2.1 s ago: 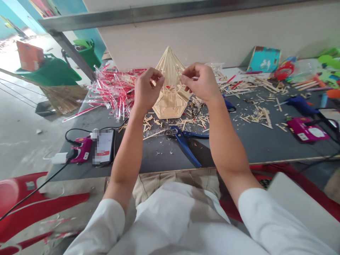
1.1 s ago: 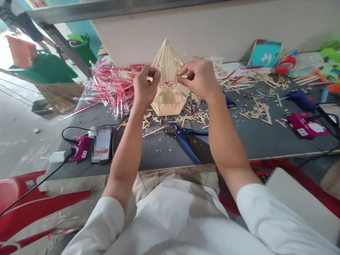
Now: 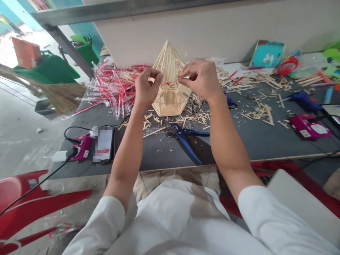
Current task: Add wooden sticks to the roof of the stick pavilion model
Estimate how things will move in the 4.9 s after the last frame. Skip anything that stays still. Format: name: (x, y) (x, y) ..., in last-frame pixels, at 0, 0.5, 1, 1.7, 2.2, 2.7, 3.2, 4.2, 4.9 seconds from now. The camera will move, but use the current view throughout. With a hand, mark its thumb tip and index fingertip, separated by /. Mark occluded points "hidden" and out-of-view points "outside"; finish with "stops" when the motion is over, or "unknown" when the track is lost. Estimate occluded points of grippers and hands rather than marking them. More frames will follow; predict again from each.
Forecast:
left hand: (165, 73)/(160, 77) (158, 71)/(156, 74) (161, 79)/(159, 76) (162, 77)/(159, 76) (162, 81)/(159, 76) (155, 75)/(155, 78) unknown
right hand: (174, 83)/(178, 78) (174, 86)/(178, 76) (176, 86)/(179, 73) (179, 87)/(178, 74) (181, 86)/(180, 74) (190, 84)/(193, 79) (199, 92)/(197, 94) (189, 96)/(189, 99) (185, 98)/(184, 104)

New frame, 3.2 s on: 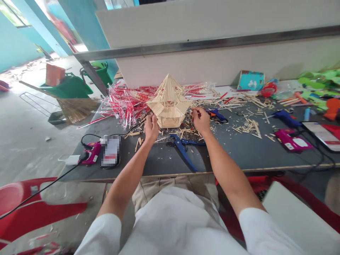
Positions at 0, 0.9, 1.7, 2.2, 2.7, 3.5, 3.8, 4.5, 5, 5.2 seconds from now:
right hand: (194, 109)/(192, 111) (186, 112)/(186, 115) (182, 114)/(182, 119) (176, 123)/(177, 114) (178, 120)/(180, 112) (184, 115)/(189, 104) (187, 112)/(187, 111) (174, 122)/(171, 118) stops

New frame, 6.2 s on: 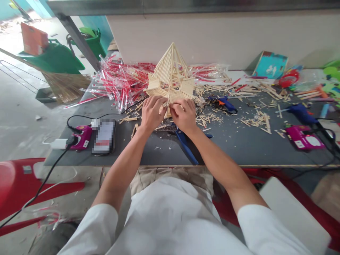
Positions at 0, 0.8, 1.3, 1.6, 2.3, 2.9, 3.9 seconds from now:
right hand: (171, 108)/(170, 109) (171, 108)/(172, 108) (172, 108)/(173, 109) (171, 108)/(173, 109) (171, 108)/(170, 102) (171, 107)/(169, 101) (218, 102)/(229, 98)

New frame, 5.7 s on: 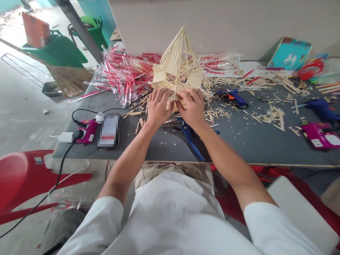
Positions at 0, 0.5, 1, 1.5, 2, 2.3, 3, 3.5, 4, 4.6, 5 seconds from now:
left hand: (174, 101)/(174, 92) (173, 101)/(174, 92) (174, 101)/(174, 93) (173, 101)/(174, 93) (174, 101)/(174, 93) (173, 101)/(174, 93) (172, 101)/(174, 94) (172, 102)/(172, 94) (174, 108)/(171, 106) (174, 105)/(173, 105) (174, 100)/(173, 101)
right hand: (177, 101)/(176, 95) (177, 99)/(175, 96) (177, 103)/(176, 97) (177, 103)/(175, 95) (177, 102)/(175, 96) (177, 102)/(174, 98) (177, 102)/(175, 99) (190, 101)/(198, 83) (200, 92)/(199, 91) (203, 92)/(205, 88) (195, 94)/(192, 94)

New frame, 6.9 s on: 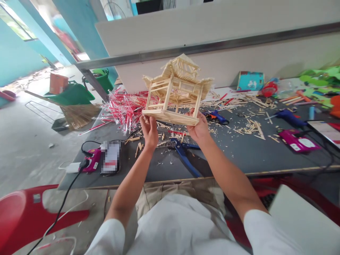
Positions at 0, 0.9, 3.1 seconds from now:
wooden stick pavilion model: (176, 91) (163, 96) (152, 104)
left hand: (149, 117)/(151, 114) (127, 80)/(134, 97) (107, 82)/(118, 94)
right hand: (194, 110)/(191, 112) (176, 121)/(171, 125) (209, 120)/(215, 119)

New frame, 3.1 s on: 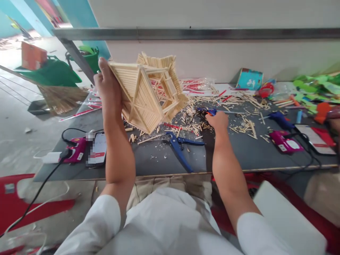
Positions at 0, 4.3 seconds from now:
wooden stick pavilion model: (149, 91) (140, 83)
small blue glue gun with orange trigger: (210, 112) (192, 109)
left hand: (93, 55)/(108, 74) (84, 59)/(100, 76)
right hand: (207, 116)/(212, 115) (195, 106)/(198, 97)

